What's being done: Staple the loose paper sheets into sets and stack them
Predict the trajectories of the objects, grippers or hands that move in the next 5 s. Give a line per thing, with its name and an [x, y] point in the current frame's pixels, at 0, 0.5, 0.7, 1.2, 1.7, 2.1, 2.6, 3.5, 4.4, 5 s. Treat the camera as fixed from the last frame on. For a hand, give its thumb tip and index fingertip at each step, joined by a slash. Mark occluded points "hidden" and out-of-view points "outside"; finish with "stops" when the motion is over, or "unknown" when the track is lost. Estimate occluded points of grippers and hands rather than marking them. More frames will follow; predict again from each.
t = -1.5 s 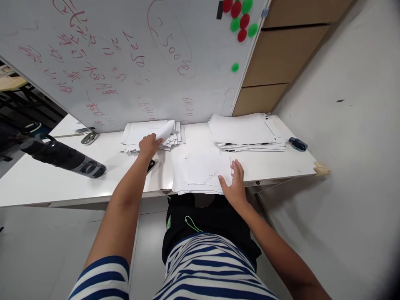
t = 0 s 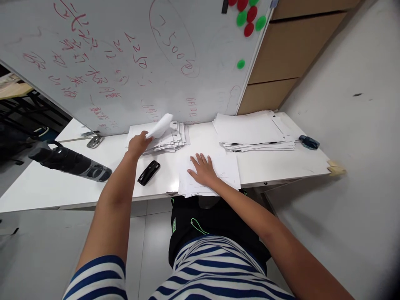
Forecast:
black stapler: [149, 172] [149, 172] [149, 172] [149, 172] [149, 172] [149, 172] [149, 172] [149, 172] [153, 170] [162, 176]
mostly blank white paper set: [159, 127] [154, 124] [158, 123] [164, 130] [155, 124] [221, 180] [224, 192] [217, 176] [217, 175] [198, 178]
left hand: [153, 137]/[147, 134] [147, 135]/[144, 134] [152, 135]/[148, 131] [158, 139]/[154, 135] [165, 140]/[160, 135] [221, 195]/[217, 178] [224, 212]/[210, 185] [195, 188]/[194, 182] [164, 164]/[156, 159] [165, 177]/[161, 174]

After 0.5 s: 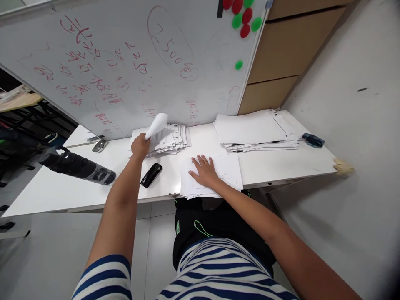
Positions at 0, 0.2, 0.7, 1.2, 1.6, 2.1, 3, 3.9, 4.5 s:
black stapler: [151, 175] [151, 175] [151, 175] [151, 175] [151, 175] [151, 175] [151, 175] [155, 173] [164, 177]
mostly blank white paper set: [156, 127] [160, 125] [166, 133] [157, 127] [223, 181] [226, 193] [219, 177] [219, 175] [200, 179]
left hand: [149, 138]/[147, 137] [154, 138]/[150, 134] [160, 141]/[157, 137] [166, 143]/[162, 137] [223, 196]/[219, 179] [227, 213]/[212, 186] [197, 189]/[196, 183] [166, 166]/[158, 161] [168, 179]/[163, 176]

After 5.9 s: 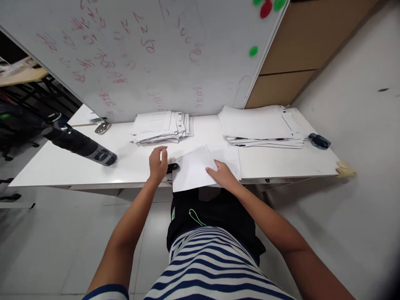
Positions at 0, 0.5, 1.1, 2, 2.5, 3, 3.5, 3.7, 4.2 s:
black stapler: [170, 168] [163, 163] stops
mostly blank white paper set: [194, 169] [210, 167] [227, 159] stops
paper set with fine printed lines: [152, 124] [152, 124] [152, 124] [152, 120] [153, 121] [153, 113] [187, 139] [230, 158] [222, 169]
left hand: [165, 152]/[168, 148] [160, 157]/[160, 164] [162, 141]/[160, 140] [154, 128]/[154, 121] [162, 129]/[158, 128] [152, 118]/[154, 123] [177, 157]/[176, 151] [206, 176]/[213, 168] [216, 190]/[212, 167]
right hand: [207, 168]/[204, 163] [229, 166]/[233, 155] [222, 168]/[219, 160] [223, 167]/[219, 160] [223, 167]/[219, 160] [223, 167]/[220, 159] [223, 170]/[223, 146] [228, 167]/[220, 151] [234, 168]/[227, 160]

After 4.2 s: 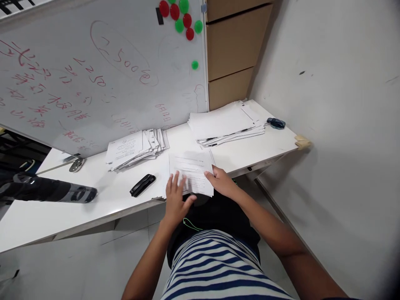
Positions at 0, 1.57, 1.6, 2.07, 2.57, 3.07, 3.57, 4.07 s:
black stapler: [143, 185] [143, 185] [143, 185] [144, 184] [150, 188] [153, 186] [147, 191] [155, 183]
paper set with fine printed lines: [192, 175] [185, 171] [187, 171] [185, 177] [176, 183] stops
left hand: [196, 195]/[186, 175] [154, 177]/[152, 171] [150, 177]/[147, 171] [146, 187]/[142, 185] [154, 191]/[150, 186] [152, 166]/[154, 166] [162, 168]/[157, 166] [150, 176]/[151, 172]
right hand: [204, 171]/[198, 165] [203, 171]/[201, 169] [203, 171]/[202, 168] [198, 175]/[196, 171] [188, 181]/[185, 176] [186, 179]/[183, 175] [184, 179]/[180, 177] [187, 185]/[184, 178]

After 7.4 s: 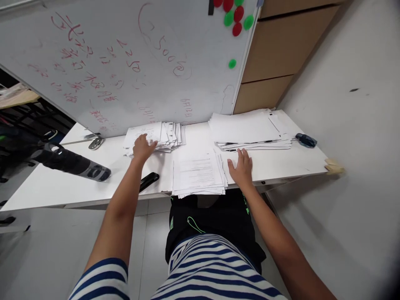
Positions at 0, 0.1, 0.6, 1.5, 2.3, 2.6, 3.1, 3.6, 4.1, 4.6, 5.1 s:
black stapler: [148, 181] [148, 181] [148, 181] [148, 181] [148, 181] [148, 181] [148, 181] [148, 181] [145, 183] [157, 181] [162, 180]
paper set with bold text and round logo: [144, 134] [144, 134] [144, 134] [137, 123] [205, 187] [201, 183] [199, 171] [206, 172] [197, 179] [190, 181] [186, 183]
left hand: [157, 143]/[148, 136] [155, 143]/[146, 137] [151, 141]/[146, 141] [142, 135]/[144, 141] [202, 206]/[209, 192] [200, 202]/[186, 178] [185, 178]/[184, 173] [190, 182]/[190, 178] [158, 179]/[153, 169] [158, 183]/[155, 179] [164, 184]/[161, 179]
right hand: [230, 160]/[238, 149] [230, 160]/[237, 149] [230, 160]/[235, 151] [231, 160]/[234, 151] [212, 184]/[211, 179] [217, 185]/[212, 182] [215, 170]/[213, 167] [217, 175]/[217, 172] [217, 178]/[215, 173] [205, 180]/[205, 172] [200, 182]/[201, 176]

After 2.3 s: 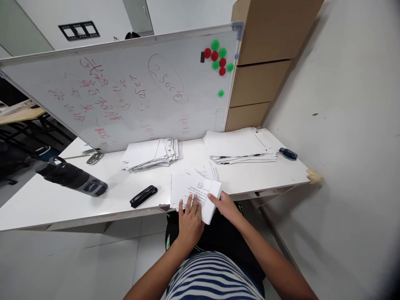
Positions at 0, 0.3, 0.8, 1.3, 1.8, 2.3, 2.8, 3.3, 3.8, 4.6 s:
black stapler: [144, 196] [144, 196] [144, 196] [144, 196] [143, 196] [155, 194] [161, 193] [160, 197] [163, 192] [154, 193]
paper set with bold text and round logo: [203, 197] [198, 193] [197, 182] [203, 183] [195, 190] [188, 192] [184, 194] [183, 195] [181, 194] [194, 187]
left hand: [200, 218]/[206, 203] [199, 213]/[185, 189] [184, 189]/[182, 184] [188, 193]/[188, 190] [158, 190]/[153, 180] [157, 195]/[154, 192] [163, 197]/[160, 192] [168, 175]/[165, 174] [155, 178]/[157, 173] [142, 189]/[146, 195]
right hand: [209, 195]/[208, 191] [213, 195]/[209, 193] [211, 180]/[209, 178] [213, 185]/[213, 183] [213, 189]/[212, 184] [203, 191]/[203, 184] [197, 193]/[199, 187] [196, 194]/[198, 190] [194, 192]/[192, 189] [208, 185]/[207, 181]

